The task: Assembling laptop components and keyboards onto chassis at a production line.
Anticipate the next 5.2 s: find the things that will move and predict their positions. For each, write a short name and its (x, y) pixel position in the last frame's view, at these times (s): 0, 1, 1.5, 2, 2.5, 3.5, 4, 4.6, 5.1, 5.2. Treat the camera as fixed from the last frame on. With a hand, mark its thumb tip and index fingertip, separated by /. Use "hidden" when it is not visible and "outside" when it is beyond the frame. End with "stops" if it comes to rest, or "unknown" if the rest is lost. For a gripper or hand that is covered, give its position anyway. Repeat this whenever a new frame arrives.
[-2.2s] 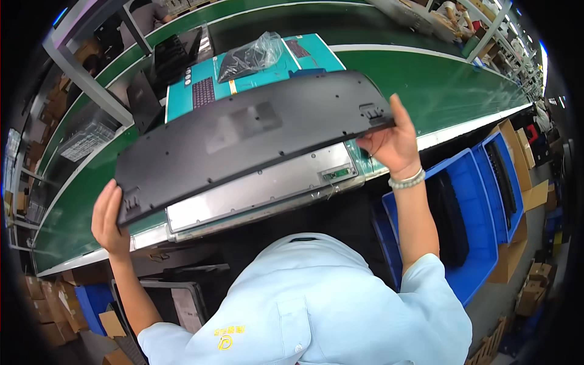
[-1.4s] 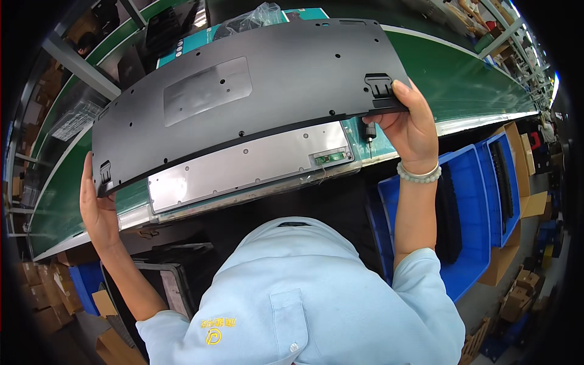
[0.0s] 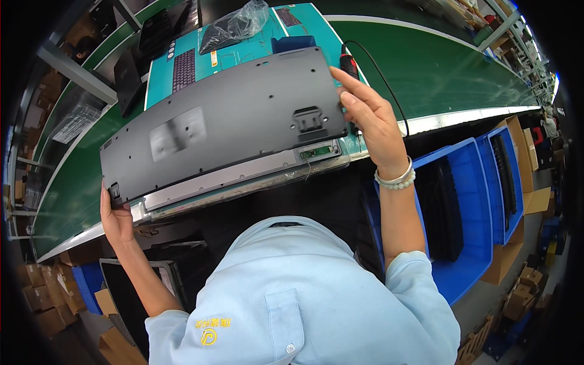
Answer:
black keyboard back cover: (210, 130) (183, 130) (200, 124) (195, 123) (211, 120) (237, 149) (234, 150) (233, 151) (231, 133) (228, 131)
left hand: (107, 192)/(108, 179) (108, 209)/(111, 202) (111, 198)/(114, 188) (102, 204)/(106, 190) (104, 194)/(109, 180) (137, 189)/(137, 181) (140, 192)/(139, 184) (144, 192)/(141, 186) (147, 187)/(137, 176) (168, 181)/(146, 159)
right hand: (344, 98)/(330, 74) (350, 124)/(345, 108) (320, 92)/(315, 67) (335, 97)/(322, 57) (366, 107)/(357, 70) (341, 144)/(344, 125) (338, 143)/(341, 125) (337, 143)/(341, 125) (342, 112)/(342, 95) (343, 106)/(340, 87)

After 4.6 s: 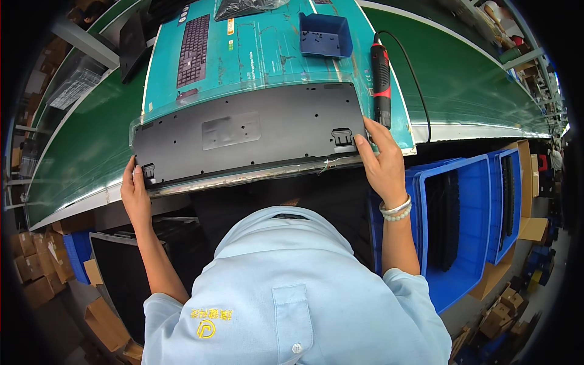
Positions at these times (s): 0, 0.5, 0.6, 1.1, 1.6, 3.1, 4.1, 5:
black keyboard back cover: (243, 131) (244, 112) (241, 110) (255, 116) (257, 119) (250, 133) (247, 134) (245, 135)
thin black keyboard cable: (324, 167) (324, 167) (324, 167) (324, 167) (326, 179) (330, 168) (324, 167) (321, 171)
left hand: (138, 168)/(136, 160) (141, 163)/(132, 149) (165, 159)/(143, 133) (233, 145)/(254, 118) (234, 149)/(254, 123) (248, 156)/(268, 136) (259, 168)/(272, 141) (274, 175)/(276, 137)
right hand: (359, 139)/(365, 121) (376, 109)/(375, 89) (378, 104)/(375, 81) (367, 181)/(361, 164) (324, 193)/(319, 186) (332, 173)/(322, 168) (327, 174)/(317, 165) (324, 179)/(319, 173)

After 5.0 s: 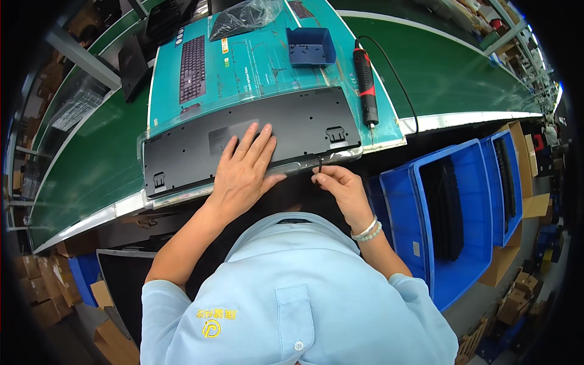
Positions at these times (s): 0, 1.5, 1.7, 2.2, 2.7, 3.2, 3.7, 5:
black keyboard back cover: (248, 140) (244, 142) (241, 140) (234, 140) (240, 139) (248, 145) (244, 139) (245, 144)
red and black electric screwdriver: (365, 85) (365, 85) (365, 85) (365, 85) (365, 85) (365, 85) (365, 85) (406, 94)
left hand: (277, 175)/(276, 138) (180, 169)/(160, 153) (161, 190)/(148, 181) (157, 192)/(148, 182) (165, 166)/(147, 148) (260, 142)/(255, 110) (260, 137)/(255, 107) (258, 146)/(256, 110)
right hand: (324, 173)/(319, 170) (359, 139)/(362, 122) (361, 136)/(360, 119) (358, 135)/(358, 118) (353, 108)/(354, 92) (294, 123)/(295, 96) (332, 82)/(319, 72) (421, 82)/(402, 75)

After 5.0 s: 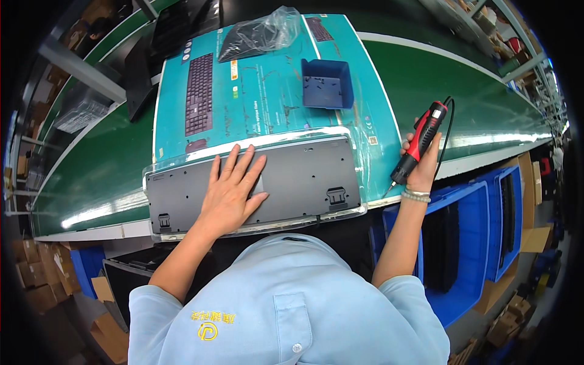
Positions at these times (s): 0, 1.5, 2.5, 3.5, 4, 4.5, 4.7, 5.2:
black keyboard back cover: (251, 185) (258, 186) (251, 190) (252, 187) (252, 189) (254, 189) (252, 194) (250, 198)
red and black electric screwdriver: (420, 142) (380, 135) (386, 134) stops
left hand: (264, 194)/(263, 157) (257, 195)/(258, 160) (154, 224)/(149, 214) (212, 207)/(205, 179) (292, 223)/(294, 180) unknown
right hand: (438, 132)/(419, 120) (378, 131)/(393, 127) (352, 198)/(360, 175) (347, 195)/(356, 171) (347, 197)/(355, 169) (307, 184)/(316, 145) (306, 188)/(316, 149) (311, 191)/(319, 149)

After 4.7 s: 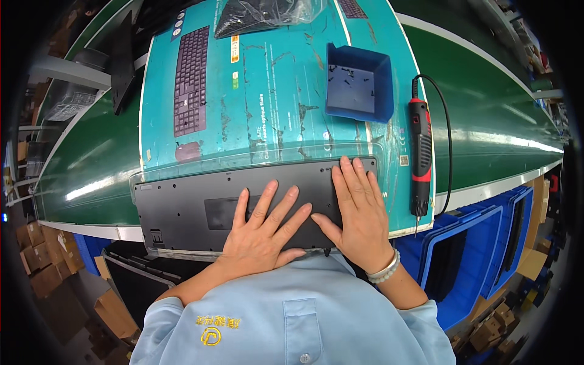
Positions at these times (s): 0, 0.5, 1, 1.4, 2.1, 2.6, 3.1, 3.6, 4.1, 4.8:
black keyboard back cover: (255, 208) (257, 211) (258, 202) (251, 202) (255, 195) (250, 202) (255, 192) (242, 198) (256, 190) (253, 195)
left hand: (301, 251)/(306, 206) (265, 237)/(265, 189) (247, 249)/(237, 202) (160, 232)/(148, 218) (162, 220)/(138, 205) (202, 225)/(185, 184) unknown
right hand: (319, 214)/(336, 169) (324, 216)/(340, 169) (336, 211)/(349, 168) (343, 207)/(351, 165) (344, 206)/(355, 165) unknown

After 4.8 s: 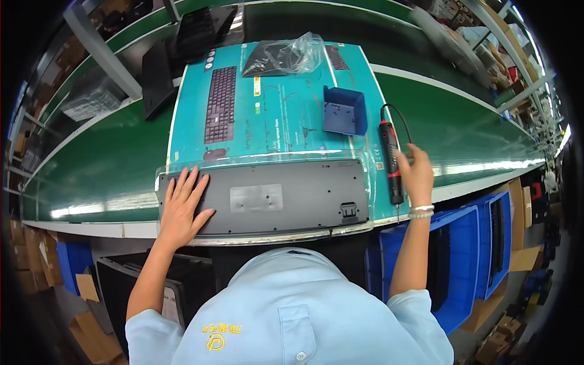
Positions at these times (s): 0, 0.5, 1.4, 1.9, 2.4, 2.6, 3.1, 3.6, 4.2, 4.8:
red and black electric screwdriver: (391, 162) (440, 141) (373, 67) (400, 68) (418, 59) (416, 62) (420, 77) (435, 118) (448, 144) (434, 171)
right hand: (400, 152)/(405, 146) (454, 127)/(451, 113) (355, 57)/(368, 47) (421, 56)/(395, 43) (463, 64)/(412, 26) (461, 65)/(410, 28) (453, 72)/(411, 45) (483, 135)/(415, 77) (500, 172)/(427, 93) (476, 192)/(408, 133)

